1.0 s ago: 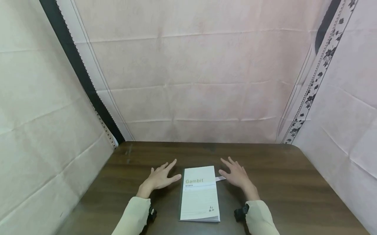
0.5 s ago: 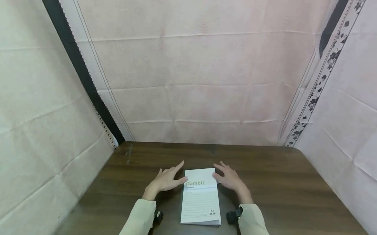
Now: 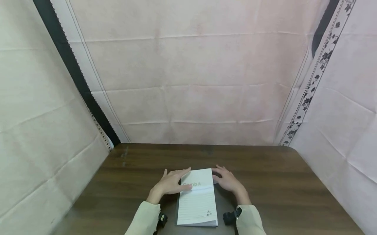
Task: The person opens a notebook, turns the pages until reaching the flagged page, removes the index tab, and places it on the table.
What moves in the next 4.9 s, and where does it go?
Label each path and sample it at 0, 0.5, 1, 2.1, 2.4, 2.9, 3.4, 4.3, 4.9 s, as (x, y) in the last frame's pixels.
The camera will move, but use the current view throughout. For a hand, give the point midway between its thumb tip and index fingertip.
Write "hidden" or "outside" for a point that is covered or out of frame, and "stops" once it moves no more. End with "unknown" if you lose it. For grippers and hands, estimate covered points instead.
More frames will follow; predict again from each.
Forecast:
white Gambit notebook: (197, 196) (196, 199) (197, 200) (196, 198) (189, 196) (180, 194) (178, 194) (179, 196) (182, 196)
left hand: (190, 177) (201, 183) (208, 185) (193, 172) (178, 166) (159, 170) (152, 179) (160, 194) (182, 191)
right hand: (210, 173) (208, 173) (208, 175) (206, 176) (205, 178) (206, 182) (207, 182) unknown

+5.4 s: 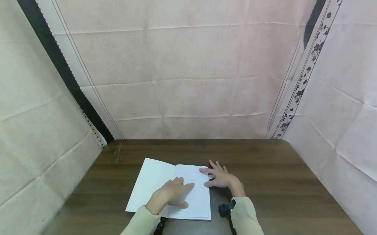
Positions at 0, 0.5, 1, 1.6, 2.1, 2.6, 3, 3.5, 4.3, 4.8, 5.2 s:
left hand: (190, 196) (199, 206) (199, 208) (199, 206) (193, 202) (192, 194) (188, 191) (184, 176) (158, 173) (144, 184) (146, 188)

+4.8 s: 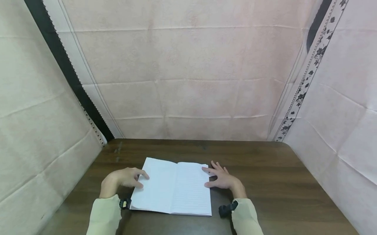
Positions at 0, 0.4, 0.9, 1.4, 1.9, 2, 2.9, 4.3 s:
left hand: (144, 184) (146, 188) (164, 189) (173, 194) (184, 198) (186, 199) (195, 205) (178, 182)

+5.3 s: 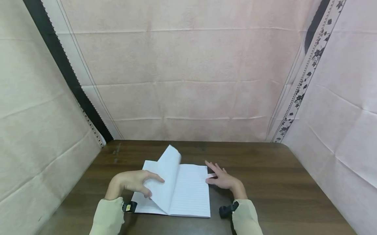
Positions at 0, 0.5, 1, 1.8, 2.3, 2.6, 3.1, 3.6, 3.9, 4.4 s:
left hand: (156, 190) (154, 185) (151, 186) (161, 188) (170, 192) (174, 192) (184, 198) (191, 204) stops
right hand: (204, 171) (201, 178) (202, 178) (202, 179) (202, 178) stops

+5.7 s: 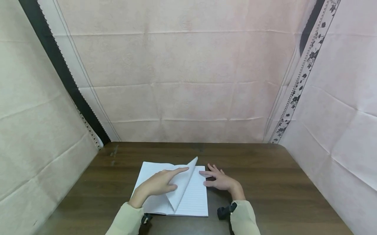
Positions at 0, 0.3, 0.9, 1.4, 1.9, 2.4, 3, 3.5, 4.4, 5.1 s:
left hand: (180, 177) (172, 180) (157, 179) (153, 182) (155, 187) (163, 185) (178, 194) (186, 201) (193, 205) (191, 186)

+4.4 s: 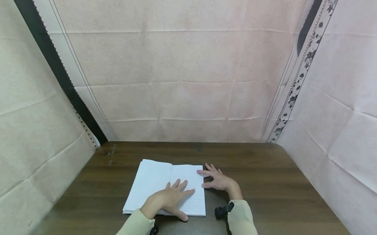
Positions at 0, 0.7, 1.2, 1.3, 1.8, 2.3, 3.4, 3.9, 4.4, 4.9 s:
left hand: (190, 205) (188, 186) (184, 177) (182, 176) (179, 185) (163, 181) (157, 182) (163, 183) (172, 192) (179, 199)
right hand: (198, 178) (202, 170) (202, 171) (202, 171) (202, 172) (197, 179) unknown

